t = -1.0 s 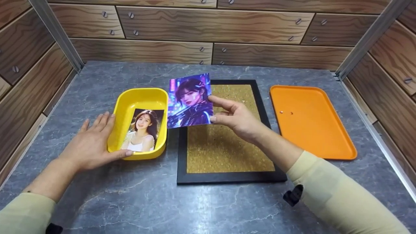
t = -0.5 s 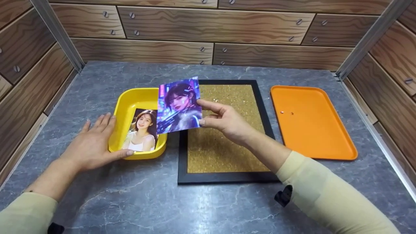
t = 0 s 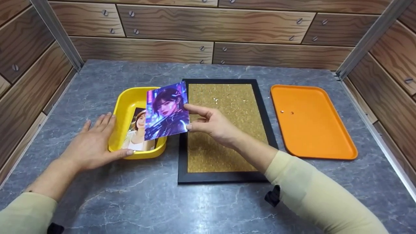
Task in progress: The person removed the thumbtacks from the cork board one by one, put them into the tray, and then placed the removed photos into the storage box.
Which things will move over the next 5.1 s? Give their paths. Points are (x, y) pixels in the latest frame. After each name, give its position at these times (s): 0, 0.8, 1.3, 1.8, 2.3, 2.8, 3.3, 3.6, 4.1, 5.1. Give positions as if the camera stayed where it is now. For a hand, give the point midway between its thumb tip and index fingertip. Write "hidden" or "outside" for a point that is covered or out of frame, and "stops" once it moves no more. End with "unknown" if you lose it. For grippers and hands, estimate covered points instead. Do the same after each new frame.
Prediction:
purple neon portrait photo: (166, 110) (152, 114) (151, 116) (149, 117) (148, 120) (148, 123) stops
right hand: (193, 120) (180, 123) (176, 125) (171, 126) (169, 130) (166, 131) (164, 133) (163, 133) (163, 133) (167, 134)

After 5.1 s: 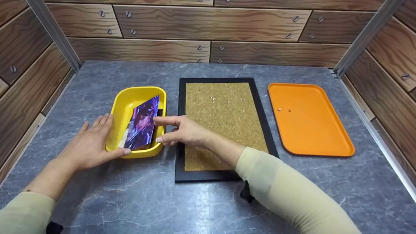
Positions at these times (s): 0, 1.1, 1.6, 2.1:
right hand: (163, 133) (216, 114) (244, 109) unknown

